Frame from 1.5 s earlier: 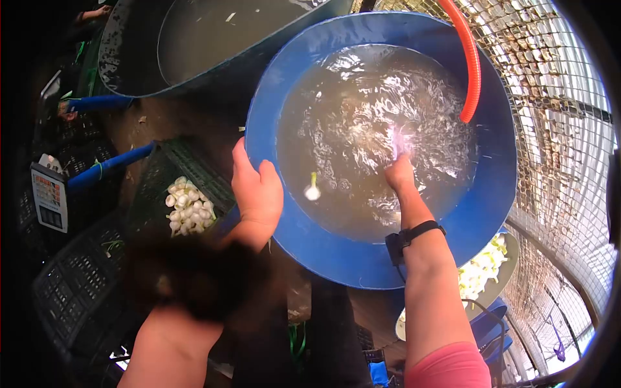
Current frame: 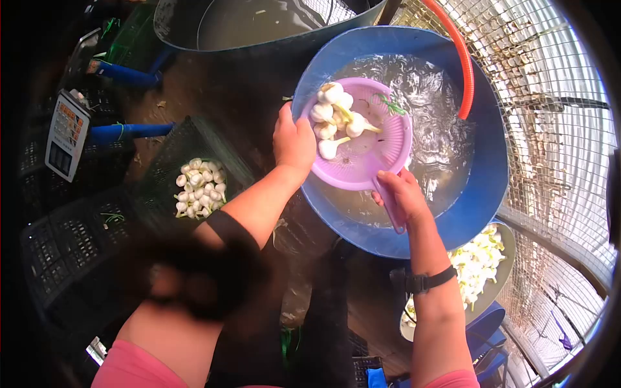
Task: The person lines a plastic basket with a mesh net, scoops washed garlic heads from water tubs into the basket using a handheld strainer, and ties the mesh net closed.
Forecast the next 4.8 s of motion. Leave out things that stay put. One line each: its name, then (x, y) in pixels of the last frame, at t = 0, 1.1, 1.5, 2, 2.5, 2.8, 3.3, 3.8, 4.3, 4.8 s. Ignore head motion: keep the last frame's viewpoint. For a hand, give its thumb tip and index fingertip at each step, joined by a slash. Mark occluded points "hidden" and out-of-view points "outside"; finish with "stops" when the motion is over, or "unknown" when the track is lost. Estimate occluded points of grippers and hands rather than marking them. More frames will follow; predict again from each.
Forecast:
pink plastic strainer: (357, 136) (182, 171) (261, 140) (435, 231) (421, 176) (402, 180) (365, 174) (345, 162) (351, 171) (378, 171)
left hand: (298, 120)/(292, 104) (237, 255)/(241, 250) (235, 217)/(240, 208) (302, 113)/(294, 104) (299, 117)/(292, 107) (301, 118)/(294, 107) (300, 119)/(294, 108) (299, 119)/(294, 108) (298, 117)/(295, 109) (299, 113)/(297, 108)
right hand: (381, 174)/(378, 171) (211, 206)/(207, 168) (282, 210)/(291, 201) (460, 272)/(469, 241) (424, 195)/(438, 173) (405, 190)/(410, 182) (370, 181)/(375, 183) (381, 173)/(371, 162) (388, 192)/(380, 171) (406, 212)/(402, 207)

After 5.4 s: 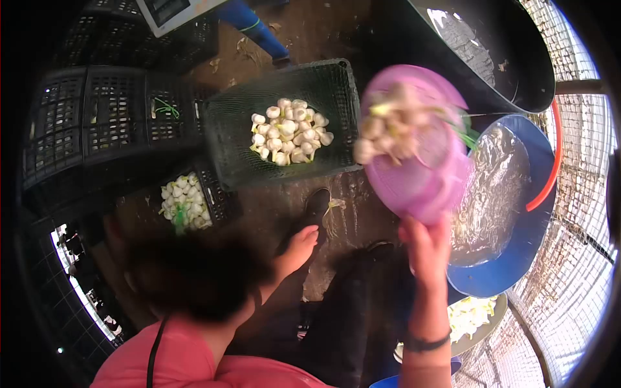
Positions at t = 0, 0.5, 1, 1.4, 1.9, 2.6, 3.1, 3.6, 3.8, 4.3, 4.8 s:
pink plastic strainer: (415, 144) (462, 172) (503, 279) (498, 320) (426, 340) (421, 330) (432, 331) (440, 336) (449, 342) (478, 322) (327, 130)
left hand: (319, 232)/(320, 225) (354, 188)/(354, 180) (467, 193)/(456, 167) (463, 193)/(452, 164) (458, 185)/(449, 159) (444, 183)/(452, 157) (434, 168)/(441, 141) (444, 179)/(448, 155) (450, 187)/(453, 163) (434, 214)/(437, 191) (282, 220)/(282, 207)
right hand: (410, 213)/(429, 189) (442, 233)/(488, 218) (476, 317)/(500, 308) (471, 341)/(476, 339) (417, 347)/(413, 347) (422, 320)/(422, 317) (429, 331)/(428, 327) (430, 340)/(428, 335) (435, 345)/(434, 341) (455, 341)/(453, 333) (339, 172)/(361, 149)

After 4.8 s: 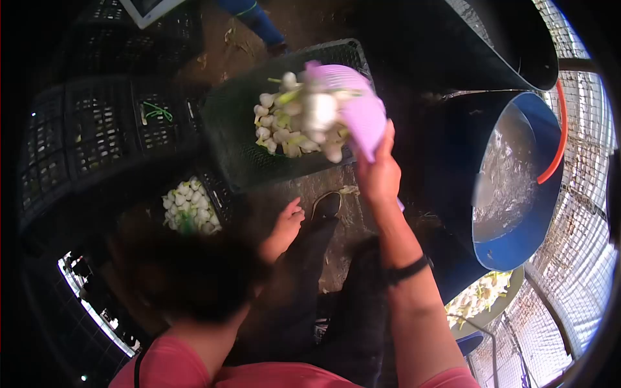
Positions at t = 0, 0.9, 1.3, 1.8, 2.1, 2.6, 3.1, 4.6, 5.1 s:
pink plastic strainer: (351, 109) (454, 337) (453, 307) (436, 310) (445, 311) (457, 312) (472, 311) (391, 102) (488, 240)
left hand: (304, 212)/(301, 199) (493, 268)/(504, 259) (494, 272)/(503, 264) (495, 268)/(504, 263) (495, 270)/(506, 267) (497, 273)/(507, 271) (495, 281)/(510, 281) (275, 194)/(276, 172) (291, 162)/(298, 148)
right hand: (369, 154)/(391, 127) (444, 343)/(442, 346) (444, 309)/(441, 308) (444, 300)/(441, 297) (453, 301)/(449, 300) (453, 320)/(451, 316) (459, 326)/(458, 321) (389, 149)/(415, 136) (462, 277)/(463, 275)

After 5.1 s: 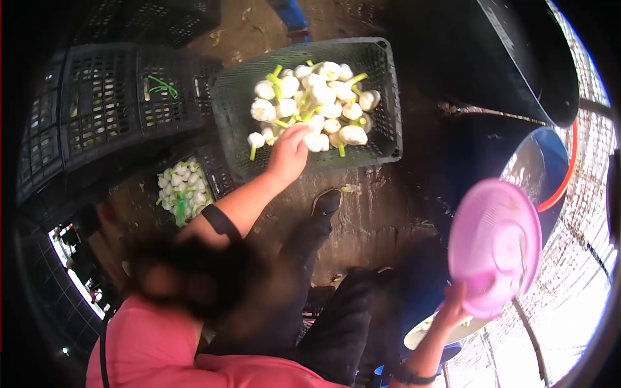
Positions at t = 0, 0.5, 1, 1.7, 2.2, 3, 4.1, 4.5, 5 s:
pink plastic strainer: (494, 247) (468, 304) (463, 342) (437, 323) (417, 322) (435, 334) (466, 324) (390, 144) (464, 123)
left hand: (299, 144)/(308, 130) (322, 212)/(337, 198) (488, 302)/(499, 301) (457, 296)/(459, 279) (460, 301)/(458, 283) (463, 331)/(467, 315) (515, 327)/(522, 294) (318, 139)/(312, 108) (258, 174)/(253, 158)
right hand: (465, 282)/(465, 280) (453, 334)/(475, 339) (445, 353)/(449, 355) (430, 321)/(428, 320) (428, 311)/(425, 311) (436, 338)/(432, 334) (466, 337)/(462, 329) (369, 197)/(393, 178) (447, 180)/(468, 174)

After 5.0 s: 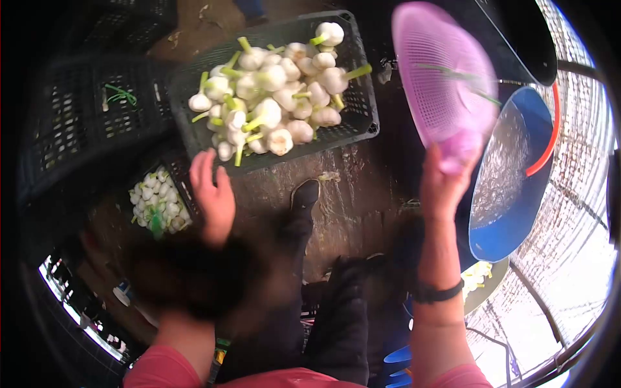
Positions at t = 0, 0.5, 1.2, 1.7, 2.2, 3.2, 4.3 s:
pink plastic strainer: (444, 82) (512, 205) (501, 199) (516, 244) (463, 318) (431, 299) (452, 318)
single white garlic head: hidden (368, 111) (366, 109) (435, 264) (464, 200) hidden hidden
left hand: (225, 169)/(217, 152) (357, 178)/(358, 171) (361, 116)/(362, 107) (423, 260)/(427, 259) (470, 196)/(468, 195) (452, 285)/(452, 285) (463, 325)/(474, 316)
right hand: (434, 147)/(456, 137) (503, 232)/(493, 230) (502, 233)/(494, 224) (509, 252)/(504, 248) (454, 326)/(452, 326) (428, 296)/(424, 297) (443, 325)/(441, 321)

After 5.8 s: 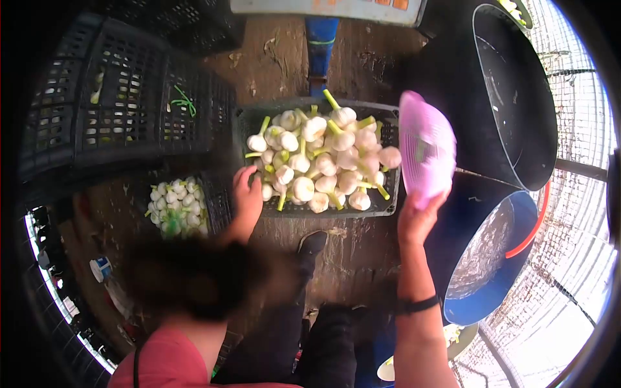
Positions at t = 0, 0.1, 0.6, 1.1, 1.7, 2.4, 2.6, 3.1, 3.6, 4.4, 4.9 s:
pink plastic strainer: (426, 147) (453, 177) (480, 313) (439, 354) hidden hidden hidden hidden hidden hidden hidden
left hand: (258, 180)/(256, 170) (247, 203)/(245, 192) (259, 233)/(261, 218) (277, 219)/(283, 207) (329, 132)/(332, 124) (282, 165)/(295, 143) (277, 164)/(295, 144) (284, 130)/(282, 112) (315, 124)/(308, 117) (234, 193)/(244, 190) (228, 201)/(231, 202)
right hand: (416, 194)/(443, 185) (431, 214)/(431, 215) (456, 338)/(445, 335) (434, 360)/(431, 361) (334, 146)/(351, 126) (337, 158)/(346, 136) (354, 156)/(351, 143) (330, 146)/(320, 128) (337, 137)/(335, 127) (393, 190)/(388, 186) (404, 196)/(401, 202)

